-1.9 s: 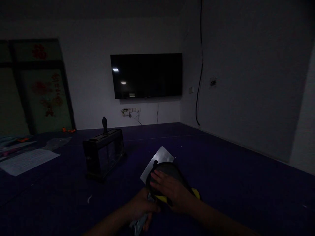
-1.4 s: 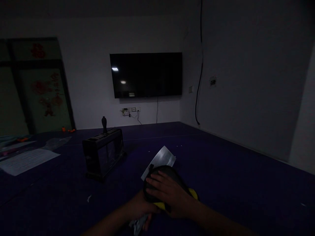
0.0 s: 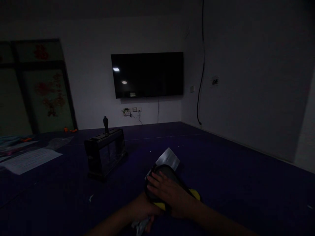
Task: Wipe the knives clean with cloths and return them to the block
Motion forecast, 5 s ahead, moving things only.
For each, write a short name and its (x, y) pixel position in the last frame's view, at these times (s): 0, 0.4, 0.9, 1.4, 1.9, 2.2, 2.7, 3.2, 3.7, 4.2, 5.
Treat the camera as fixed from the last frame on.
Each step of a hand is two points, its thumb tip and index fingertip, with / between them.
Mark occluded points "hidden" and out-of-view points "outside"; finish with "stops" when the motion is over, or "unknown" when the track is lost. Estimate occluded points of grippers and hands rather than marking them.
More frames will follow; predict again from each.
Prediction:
steel cleaver: (161, 169) (161, 169) (161, 169) (162, 171) (158, 169) (163, 170) (163, 172) (162, 171) (160, 169) (155, 168) (151, 167)
left hand: (161, 215)/(166, 200) (162, 216)/(164, 200) (161, 216)/(165, 199) (161, 216)/(165, 199) (161, 211)/(164, 196) (161, 215)/(165, 198) (161, 218)/(166, 200) (162, 217)/(166, 202) (161, 212)/(162, 194) (161, 206)/(159, 190) (160, 202)/(160, 194)
right hand: (171, 210)/(145, 189) (169, 204)/(147, 182) (171, 204)/(147, 184) (171, 200)/(147, 181) (169, 202)/(148, 181) (169, 203)/(147, 182) (169, 200)/(146, 180) (167, 202)/(146, 180) (169, 204)/(146, 182) (169, 203)/(146, 183) (170, 205)/(150, 186)

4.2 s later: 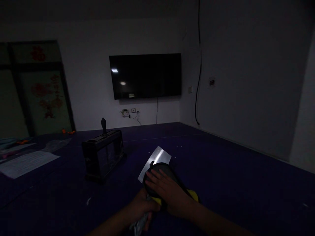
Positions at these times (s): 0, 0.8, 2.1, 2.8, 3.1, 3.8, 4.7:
steel cleaver: (154, 168) (149, 168) (154, 173) (156, 172) (158, 170) (157, 173) (158, 176)
gray and yellow cloth: (164, 184) (166, 186) (172, 171) (170, 177) (165, 190) (170, 175) (173, 170)
left hand: (159, 207)/(158, 192) (158, 203)/(158, 195) (160, 214)/(155, 205) (161, 216)/(158, 203) (166, 217)/(164, 198) (161, 217)/(157, 206) (162, 220)/(157, 211)
right hand: (168, 205)/(144, 184) (168, 207)/(148, 188) (173, 177)/(165, 159) (170, 192)/(155, 173) (164, 208)/(147, 195) (170, 188)/(156, 171) (171, 179)/(163, 162)

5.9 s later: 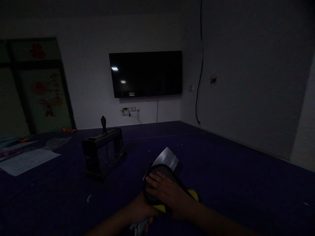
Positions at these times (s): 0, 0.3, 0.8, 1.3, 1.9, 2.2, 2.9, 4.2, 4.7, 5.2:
steel cleaver: (159, 169) (159, 169) (160, 169) (161, 169) (160, 172) (161, 170) (160, 172) (161, 172) (159, 176) (157, 175)
gray and yellow cloth: (165, 186) (164, 185) (167, 183) (164, 186) (169, 177) (166, 185) (168, 178) (169, 172) (174, 168) (174, 169)
left hand: (163, 218)/(165, 202) (160, 216)/(163, 202) (160, 217)/(164, 199) (161, 218)/(164, 205) (160, 219)/(161, 206) (161, 216)/(166, 203) (161, 218)/(160, 206) (160, 218)/(161, 209) (161, 219)/(158, 211) (161, 218)/(156, 213)
right hand: (166, 211)/(146, 191) (166, 204)/(146, 189) (167, 205)/(147, 185) (165, 211)/(145, 191) (170, 197)/(151, 175) (168, 210)/(146, 188) (171, 193)/(150, 179) (160, 185)/(154, 167) (165, 172)/(165, 155) (168, 168)/(170, 153)

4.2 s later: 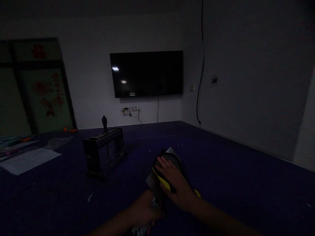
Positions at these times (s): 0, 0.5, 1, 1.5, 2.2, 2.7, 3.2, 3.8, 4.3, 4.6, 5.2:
steel cleaver: (162, 172) (161, 176) (158, 174) (158, 173) (156, 171) (153, 169) (152, 167) (152, 166) (152, 165) (150, 166) (156, 167)
gray and yellow cloth: (170, 172) (176, 168) (175, 169) (174, 170) (171, 173) (169, 174) (169, 183) (166, 192) stops
left hand: (162, 218)/(162, 209) (162, 219)/(159, 211) (162, 218)/(158, 212) (163, 216)/(158, 209) (163, 213)/(158, 205) (162, 208)/(156, 198) (160, 204)/(158, 199) (164, 202)/(163, 202) (164, 204)/(159, 210) (160, 199)/(157, 206) (166, 202)/(163, 192)
right hand: (161, 185)/(155, 167) (166, 172)/(167, 155) (169, 168)/(172, 153) unknown

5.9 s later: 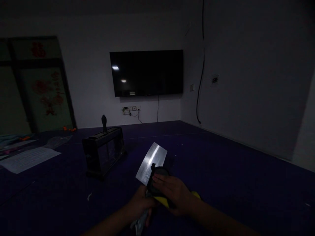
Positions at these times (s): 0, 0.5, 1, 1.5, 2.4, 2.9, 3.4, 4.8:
steel cleaver: (151, 166) (156, 167) (158, 167) (150, 166) (159, 168) (158, 168) (150, 167) (156, 169)
gray and yellow cloth: (167, 186) (166, 186) (164, 186) (167, 182) (165, 183) (164, 183) (164, 179) (167, 176)
left hand: (160, 204)/(159, 202) (158, 211)/(160, 191) (164, 214)/(164, 205) (158, 200)/(157, 198) (164, 215)/(166, 196) (162, 215)/(164, 199) (158, 202)/(156, 197) (162, 212)/(159, 200)
right hand: (165, 205)/(152, 186) (166, 206)/(148, 187) (166, 209)/(145, 187) (168, 201)/(151, 180) (156, 208)/(145, 186) (156, 204)/(145, 183) (158, 192)/(152, 173) (160, 191)/(152, 172)

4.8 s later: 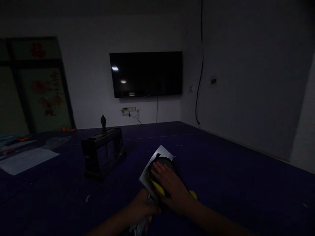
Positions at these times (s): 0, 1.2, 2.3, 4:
right hand: (159, 192)/(151, 172) (159, 190)/(152, 170) (160, 183)/(156, 166) (161, 182)/(157, 164)

